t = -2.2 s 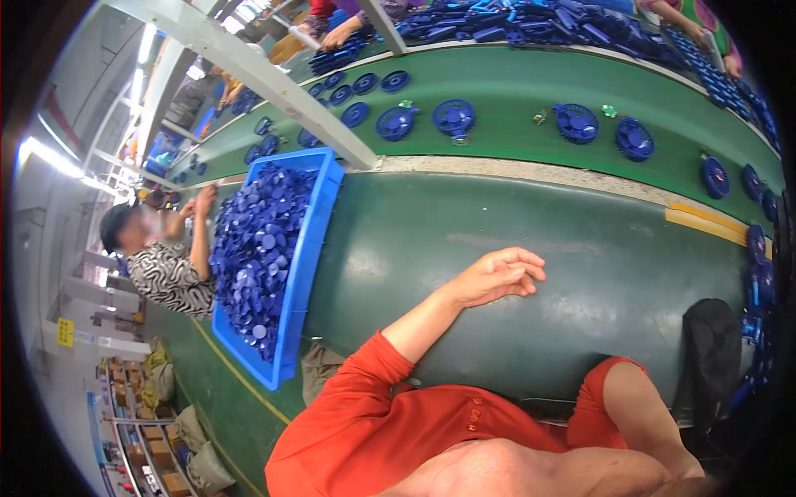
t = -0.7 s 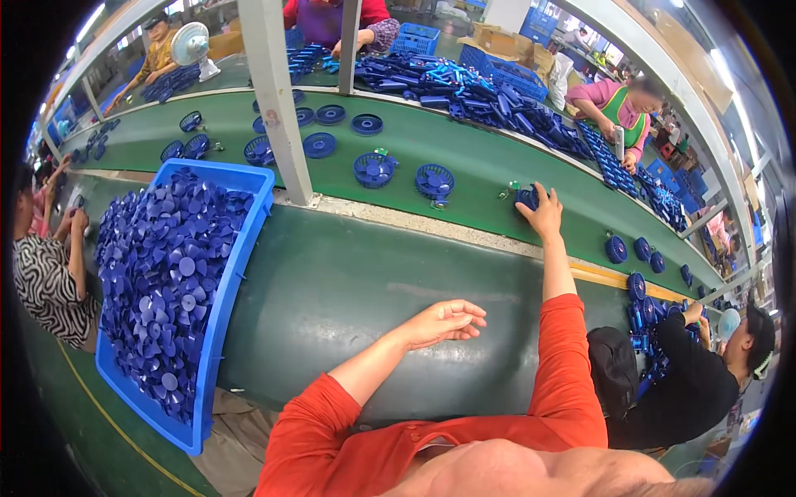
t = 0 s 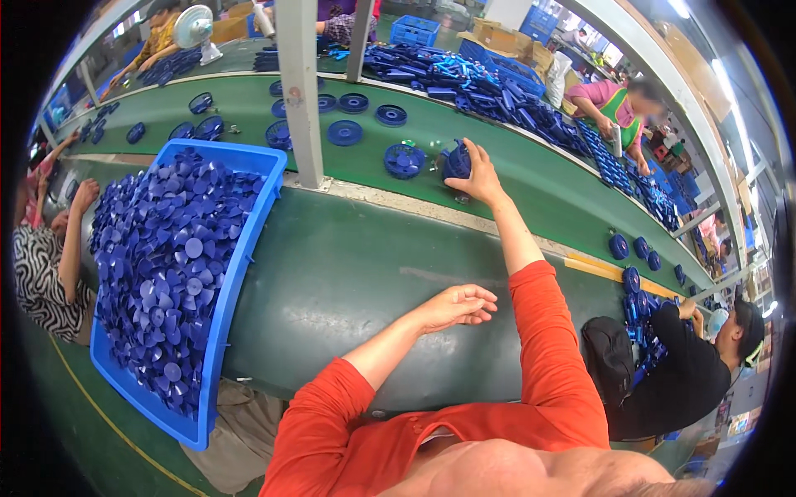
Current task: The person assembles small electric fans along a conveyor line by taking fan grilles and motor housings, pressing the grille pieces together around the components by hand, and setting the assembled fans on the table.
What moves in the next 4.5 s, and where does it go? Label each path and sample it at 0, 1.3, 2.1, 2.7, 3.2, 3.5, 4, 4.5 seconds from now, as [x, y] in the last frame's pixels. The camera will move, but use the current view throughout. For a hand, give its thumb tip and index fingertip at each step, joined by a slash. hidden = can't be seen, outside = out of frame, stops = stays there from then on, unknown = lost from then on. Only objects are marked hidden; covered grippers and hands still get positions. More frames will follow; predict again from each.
blue fan housing with blades: [458, 162] [323, 222] stops
blue fan housing with blades: [453, 173] [323, 244] stops
blue fan housing with blades: [280, 135] [280, 135] [280, 135] [280, 135] [280, 135] [373, 145] [371, 145] [438, 167]
round blue fan grille: [345, 133] [345, 133] [345, 133] [367, 124] [332, 148] [367, 145] [371, 143] [438, 164]
left hand: [484, 301]/[494, 300] [485, 304]/[493, 290] [484, 305]/[489, 296] [475, 311]/[483, 294] [473, 307]/[485, 308] [463, 315]/[469, 306] [481, 319]/[485, 297] [482, 304]/[489, 299]
right hand: [449, 181]/[465, 140] [385, 181]/[391, 144] [383, 178]/[384, 161] [370, 124]/[372, 120] [319, 155]/[331, 139] [356, 140]/[357, 133] [353, 164]/[373, 137] [421, 173]/[432, 139]

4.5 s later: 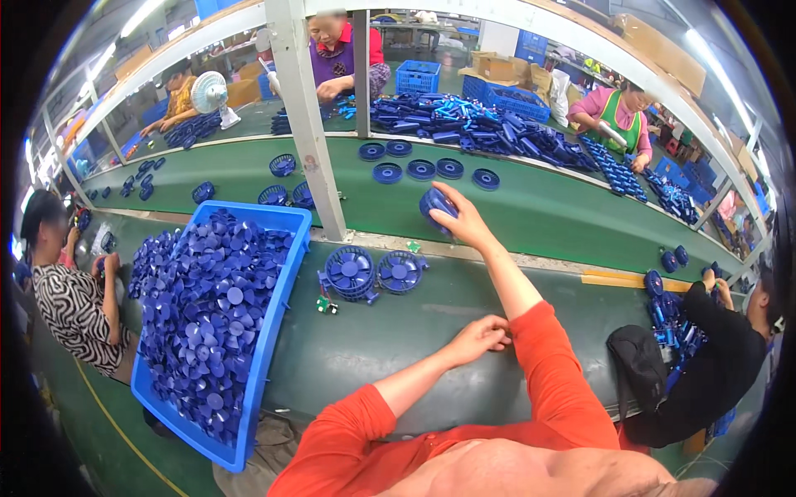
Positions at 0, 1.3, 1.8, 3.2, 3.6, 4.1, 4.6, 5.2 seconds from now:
blue fan housing with blades: [434, 210] [475, 308] [463, 317] [589, 208] stops
round blue fan grille: [439, 206] [478, 301] [465, 315] [591, 205] stops
round blue fan grille: [485, 179] [485, 179] [485, 179] [538, 188] [530, 181] [518, 169] stops
round blue fan grille: [449, 168] [449, 168] [449, 168] [449, 168] [496, 152] [485, 163] [486, 188] [520, 283]
round blue fan grille: [420, 169] [420, 169] [420, 169] [420, 169] [420, 169] [476, 168] [485, 191] [514, 298]
round blue fan grille: [398, 148] [398, 148] [398, 148] [398, 148] [398, 148] [398, 148] [471, 168] [484, 255]
left hand: [501, 330]/[509, 325] [472, 316]/[442, 273] [415, 290]/[431, 280] [463, 331]/[467, 321] [463, 332]/[468, 326] stops
right hand: [430, 216]/[436, 184] [461, 301]/[461, 261] [430, 333]/[444, 283] [531, 190]/[546, 175] [475, 180]/[491, 169] [463, 180]/[475, 165] [475, 185]/[476, 181] [469, 188]/[468, 183]

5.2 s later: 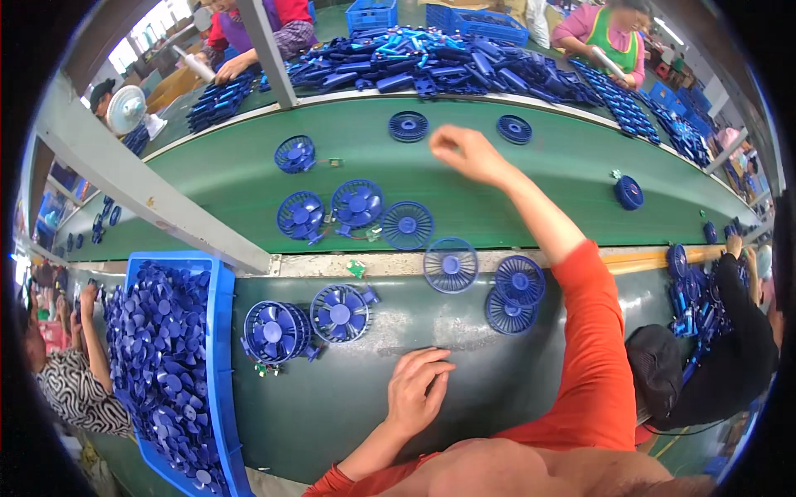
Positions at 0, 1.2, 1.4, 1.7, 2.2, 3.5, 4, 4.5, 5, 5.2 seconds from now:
round blue fan grille: [514, 129] [475, 202] [469, 186] [453, 188] [467, 219] [459, 265] [500, 283] [491, 308] [429, 365] [422, 368]
round blue fan grille: [408, 125] [408, 125] [408, 125] [450, 184] [431, 250] [454, 281] [481, 325] stops
blue fan housing with blades: [357, 203] [357, 203] [381, 197] [391, 218] [406, 308] stops
blue fan housing with blades: [300, 215] [300, 215] [300, 215] [300, 215] [348, 220] [372, 268] [340, 357] stops
blue fan housing with blades: [295, 154] [295, 154] [295, 154] [295, 154] [295, 154] [360, 245] [337, 287] [466, 327] [416, 383] [408, 383]
left hand: [445, 373]/[449, 367] [413, 256]/[419, 232] [388, 185]/[391, 158] [394, 202]/[393, 196] [350, 192]/[345, 178] [327, 241]/[330, 228] [309, 253]/[305, 234] [411, 280]/[423, 245] [383, 266]/[429, 260] [371, 268]/[405, 250]
right hand: [434, 157]/[433, 148] [461, 212]/[454, 190] [451, 198]/[447, 175] [435, 199]/[427, 177] [450, 228]/[444, 225] [455, 263]/[447, 254] [496, 279]/[487, 263] [467, 260]/[476, 209] [430, 317]/[427, 258] [418, 359]/[424, 256]

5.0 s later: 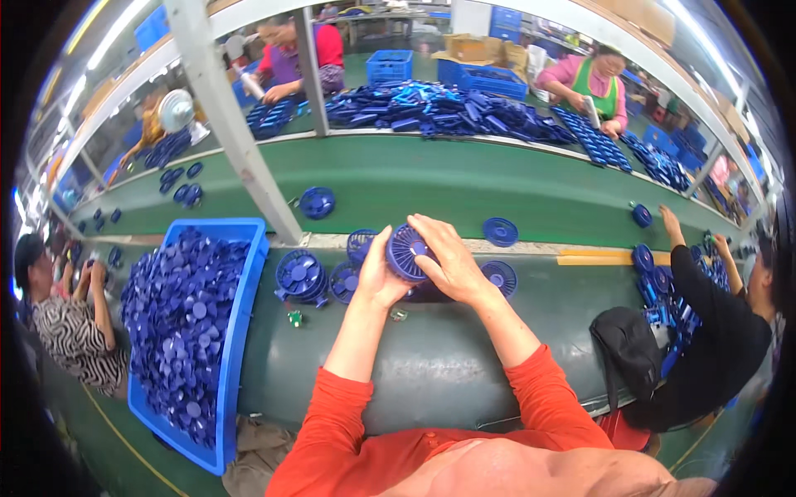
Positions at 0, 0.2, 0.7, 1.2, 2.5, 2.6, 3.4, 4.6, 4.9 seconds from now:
round blue fan grille: [410, 251] [408, 253] [414, 250] [433, 247] [595, 214] stops
round blue fan grille: [500, 231] [500, 231] [500, 231] [500, 231] [477, 222] [455, 226] [413, 239] [534, 215] [534, 215]
blue fan housing with blades: [363, 246] [363, 246] [363, 246] [363, 246] [363, 246] [363, 246] [363, 246] [353, 250] [334, 231]
blue fan housing with blades: [402, 255] [398, 254] [406, 249] [433, 245] [593, 217] stops
blue fan housing with blades: [317, 203] [317, 203] [317, 203] [317, 203] [390, 209] [404, 214] [403, 238] [531, 219] [531, 219]
left hand: [386, 228]/[417, 226] [377, 231]/[401, 224] [390, 244]/[393, 228] [396, 254]/[393, 240] [370, 199]/[366, 196] [381, 203]/[387, 202] [385, 226]/[395, 221] [350, 239]/[357, 233] [317, 211]/[316, 204]
right hand: [415, 263]/[414, 219] [406, 285]/[413, 220] [410, 284]/[410, 215] [407, 269]/[402, 223] [486, 223]/[486, 206] [459, 226]/[462, 197] [408, 263]/[416, 214] [436, 284]/[427, 247] [441, 275]/[437, 248]

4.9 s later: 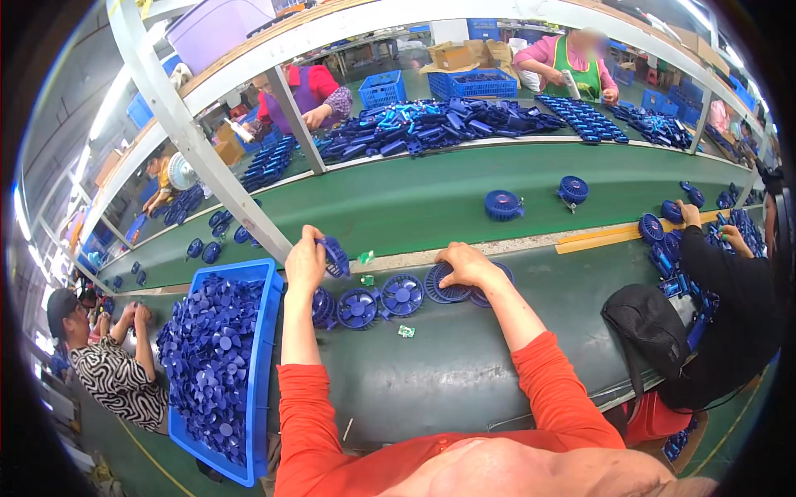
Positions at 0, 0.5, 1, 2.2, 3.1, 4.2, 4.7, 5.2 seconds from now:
round blue fan grille: [445, 286] [445, 286] [445, 286] [445, 286] [445, 286] [464, 240] [454, 250] [460, 236]
round blue fan grille: [448, 281] [444, 241] [423, 251] [450, 233] [487, 207] [552, 208] stops
blue fan housing with blades: [402, 296] [402, 296] [402, 296] [402, 296] [402, 296] [423, 247] [448, 259] [454, 239]
blue fan housing with blades: [332, 257] [376, 250] [411, 253] [441, 240] [483, 212] [551, 212] stops
left hand: [319, 242]/[317, 235] [373, 263]/[369, 245] [390, 247]/[414, 240] [408, 255]/[396, 242] [404, 261]/[398, 244] [405, 257]/[395, 239] [407, 245]/[435, 244] [426, 256]/[411, 239]
right hand: [445, 283]/[439, 258] [444, 236]/[449, 229] [410, 275]/[418, 252] [431, 249]/[419, 229] [460, 216]/[469, 192] [460, 243]/[459, 234] [441, 255]/[433, 231] [450, 246]/[434, 237]

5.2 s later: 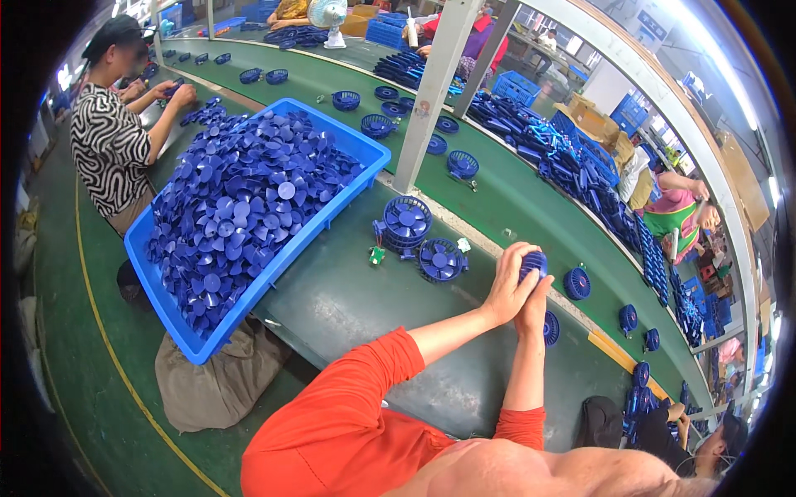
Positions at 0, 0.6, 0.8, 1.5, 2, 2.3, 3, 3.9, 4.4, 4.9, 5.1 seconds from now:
round blue fan grille: [550, 328] [550, 328] [550, 328] [550, 328] [556, 324] [556, 328] [567, 324] [537, 277] [551, 274] [553, 271] [557, 268]
round blue fan grille: [535, 266] [522, 275] [528, 268] [573, 272] stops
blue fan housing with blades: [529, 265] [513, 274] [521, 267] [570, 274] stops
blue fan housing with blades: [461, 165] [461, 165] [461, 165] [461, 165] [461, 165] [537, 202] [536, 231] [593, 286] [608, 281] [606, 278] [605, 275]
left hand: [533, 268]/[529, 246] [513, 238]/[527, 253] [516, 240]/[523, 246] [504, 236]/[497, 220] [492, 193]/[505, 176] [494, 207]/[500, 197] [489, 198]/[488, 194] [506, 238]/[522, 248] [520, 250]/[523, 239] [515, 247]/[518, 234] [519, 258]/[519, 237]
right hand: [549, 275]/[533, 255] [506, 288]/[529, 251] [515, 281]/[532, 250] [553, 292]/[576, 275] [513, 342]/[533, 318] [511, 346]/[528, 322] [538, 320]/[541, 309] [512, 277]/[528, 253] [533, 270]/[532, 251] [526, 274]/[536, 249] [529, 275]/[527, 250]

